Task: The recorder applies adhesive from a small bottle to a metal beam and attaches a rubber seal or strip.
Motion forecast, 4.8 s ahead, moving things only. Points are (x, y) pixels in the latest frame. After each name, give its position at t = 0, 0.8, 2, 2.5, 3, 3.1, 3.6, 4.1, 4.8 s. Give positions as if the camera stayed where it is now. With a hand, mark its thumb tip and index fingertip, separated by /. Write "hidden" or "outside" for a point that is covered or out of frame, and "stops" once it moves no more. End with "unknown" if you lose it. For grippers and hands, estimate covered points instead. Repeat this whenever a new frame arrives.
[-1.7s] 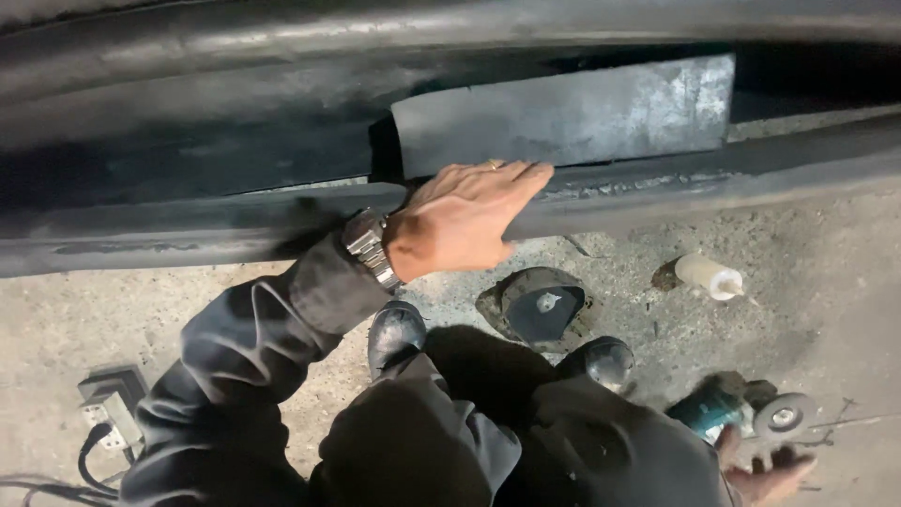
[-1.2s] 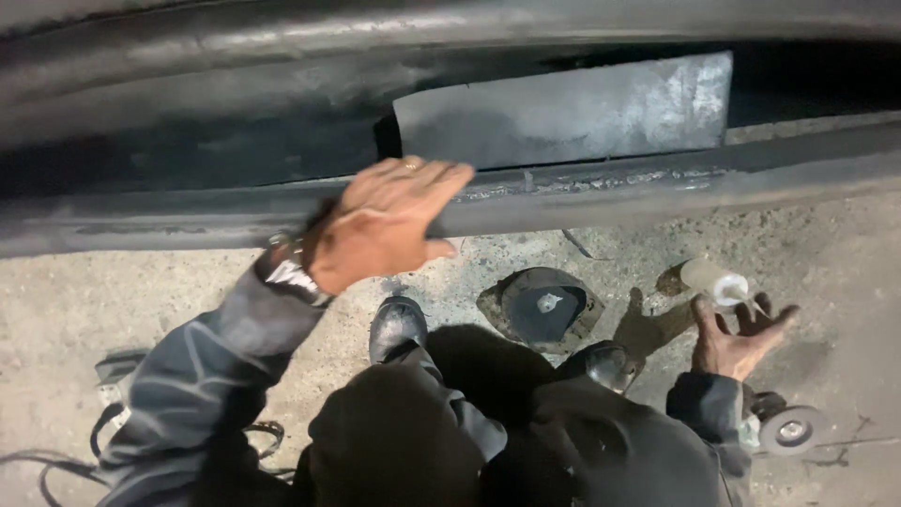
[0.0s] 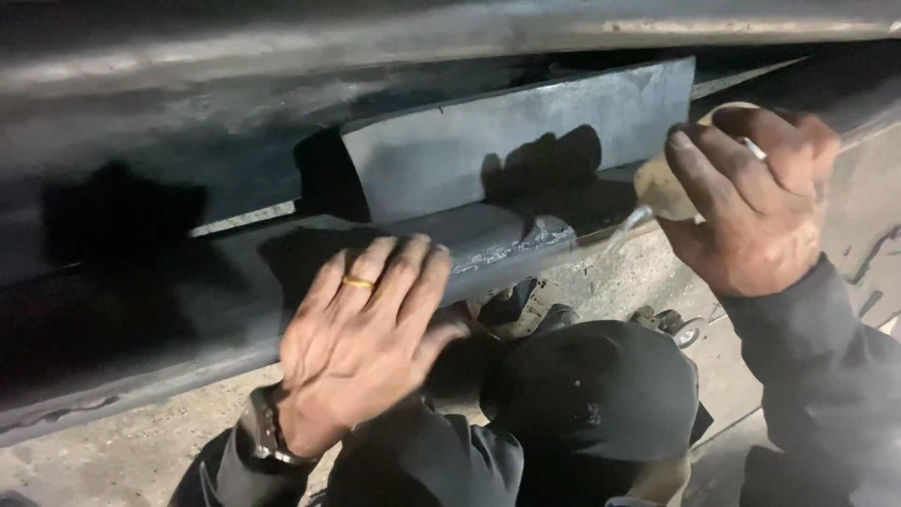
small translucent glue bottle with nozzle: (693, 169) (728, 190) (725, 150) (717, 156) (712, 158) (711, 160) (724, 165) (724, 163) (729, 157)
left hand: (458, 324)/(436, 249) (555, 309)/(545, 302) (468, 301)/(427, 234) (468, 299)/(432, 232) (467, 301)/(434, 233) (473, 300)/(432, 234) (472, 302)/(432, 239) stops
right hand: (656, 195)/(673, 138) (694, 199)/(730, 147) (673, 171)/(653, 164) (676, 176)/(640, 169) (674, 177)/(636, 173) (678, 175)/(638, 173) (673, 185)/(652, 179) (675, 187)/(653, 174) (687, 181)/(663, 172)

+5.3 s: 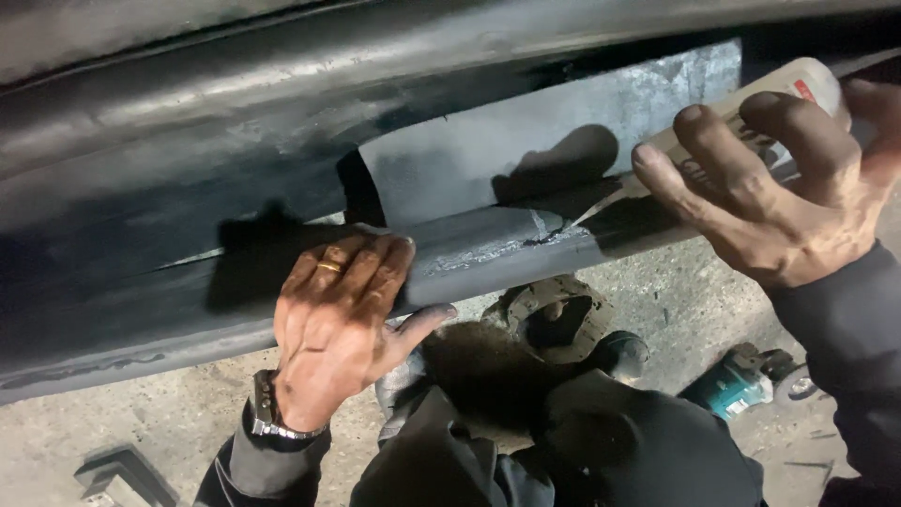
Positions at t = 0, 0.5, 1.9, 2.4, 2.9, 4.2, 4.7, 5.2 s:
small translucent glue bottle with nozzle: (741, 130) (751, 133) (693, 271) stops
left hand: (445, 309)/(400, 247) (447, 312)/(401, 254) (431, 322)/(379, 258) (413, 328)/(369, 263) (409, 319)/(368, 255) (410, 320)/(375, 253) (470, 330)/(482, 250) (487, 319)/(510, 217)
right hand: (688, 157)/(647, 152) (700, 148)/(651, 141) (561, 327)/(560, 312) (580, 352)/(560, 327) (551, 226)/(554, 203) (522, 241)/(513, 230) (719, 154)/(726, 134) (733, 157)/(747, 137)

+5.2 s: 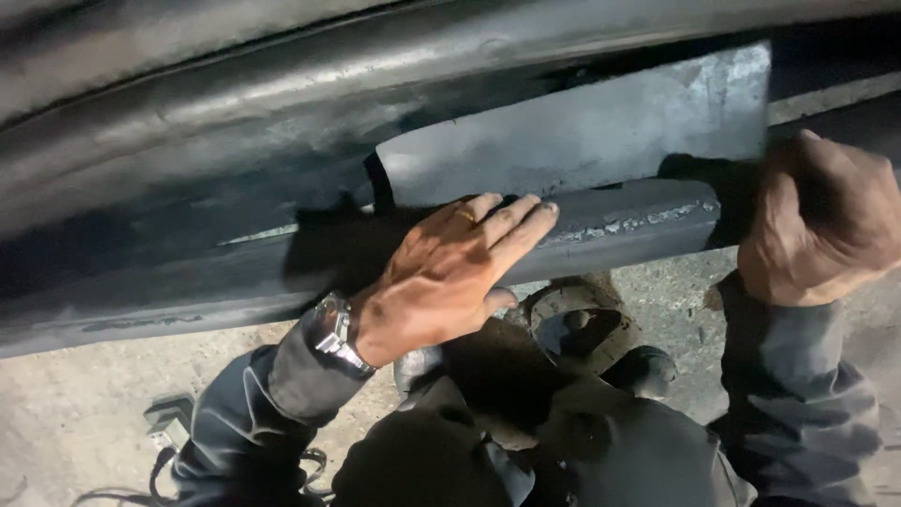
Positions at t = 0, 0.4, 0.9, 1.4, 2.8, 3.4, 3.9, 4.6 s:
left hand: (514, 305)/(546, 209) (478, 279)/(553, 217) (492, 294)/(548, 237) (471, 295)/(500, 226) (416, 301)/(430, 264) (514, 288)/(555, 243) (549, 297)/(607, 236) (534, 311)/(585, 242)
right hand: (786, 168)/(802, 147) (794, 188)/(812, 167) (775, 188)/(788, 165) (777, 187)/(778, 162) (805, 201)/(817, 172) (774, 190)/(791, 166) (780, 183)/(808, 166) (571, 379)/(561, 357)

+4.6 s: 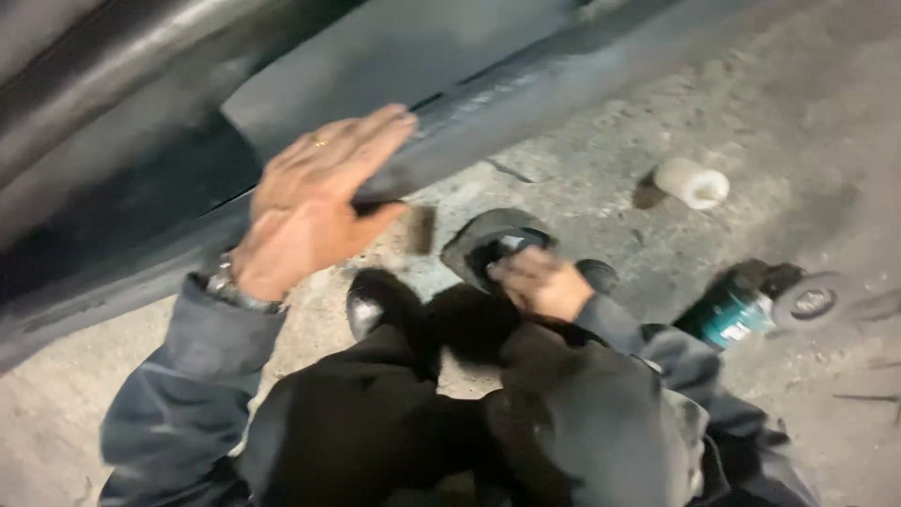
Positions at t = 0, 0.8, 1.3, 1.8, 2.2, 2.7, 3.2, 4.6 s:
small translucent glue bottle with nozzle: (691, 183) (691, 183) (740, 205) (427, 66) (456, 53) (534, 18) (528, 28) (526, 29)
left hand: (400, 213)/(402, 120) (370, 235)/(380, 157) (331, 247)/(335, 148) (291, 237)/(282, 159) (267, 175)/(265, 180) (347, 249)/(325, 134) (345, 243)/(326, 136) (345, 239)/(325, 130)
right hand: (516, 288)/(494, 267) (648, 199)/(755, 179) (683, 201)/(785, 169) (453, 40)/outside (479, 53)/outside (572, 43)/outside (542, 57)/(466, 11) (543, 45)/(464, 5)

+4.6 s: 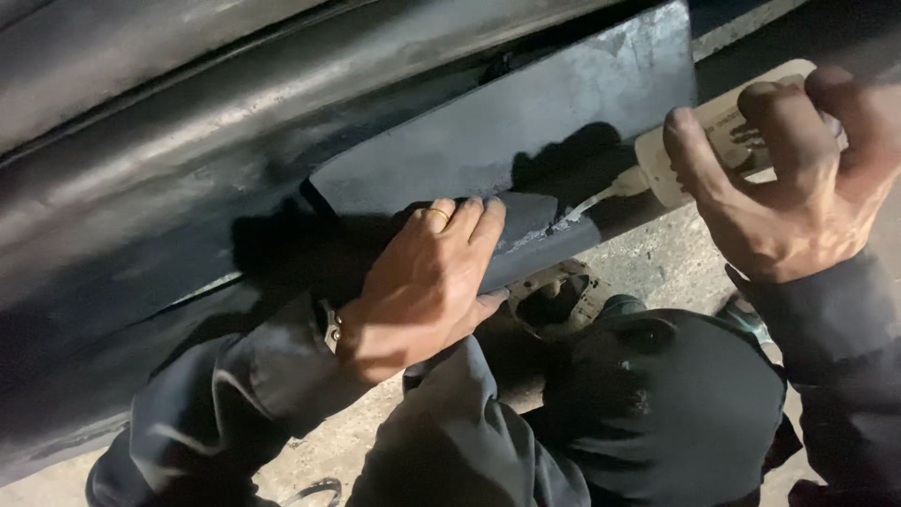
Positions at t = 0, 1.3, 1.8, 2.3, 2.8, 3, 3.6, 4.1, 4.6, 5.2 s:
small translucent glue bottle with nozzle: (722, 138) (719, 124) (730, 122) (723, 125) (722, 125) (730, 128) (741, 125) (747, 123) (735, 120) (741, 112)
right hand: (715, 147)/(675, 118) (717, 145)/(675, 112) (724, 140)/(680, 112) (715, 145)/(679, 120) (719, 143)/(674, 115) (727, 148)/(683, 122) (733, 139)/(688, 126) (733, 143)/(697, 117) (723, 137)/(681, 118) (738, 135)/(692, 102)

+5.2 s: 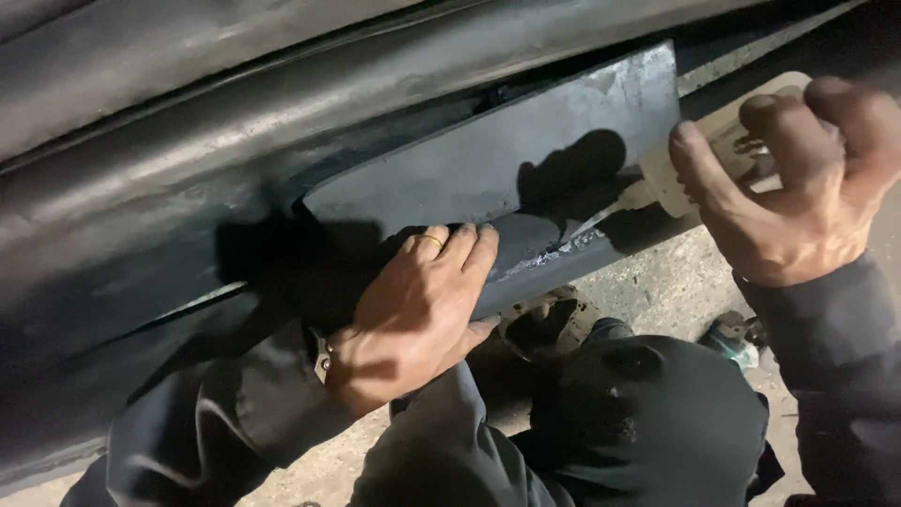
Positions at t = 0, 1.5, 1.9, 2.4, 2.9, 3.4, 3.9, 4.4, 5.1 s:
small translucent glue bottle with nozzle: (728, 146) (854, 214) (719, 242) (682, 242) (682, 242) (682, 242) hidden hidden hidden
left hand: (486, 329)/(487, 227) (490, 333)/(485, 236) (500, 329)/(492, 236) (496, 325)/(477, 228) (501, 341)/(483, 248) (490, 340)/(481, 254) (493, 336)/(478, 258) (494, 327)/(478, 255) (495, 328)/(478, 254)
right hand: (720, 164)/(679, 133) (831, 241)/(863, 221) (739, 241)/(727, 222) (602, 334)/(598, 312) (557, 349)/(538, 333) (616, 336)/(612, 330) (576, 249)/(571, 233) (558, 256)/(552, 241) (553, 279)/(544, 271)

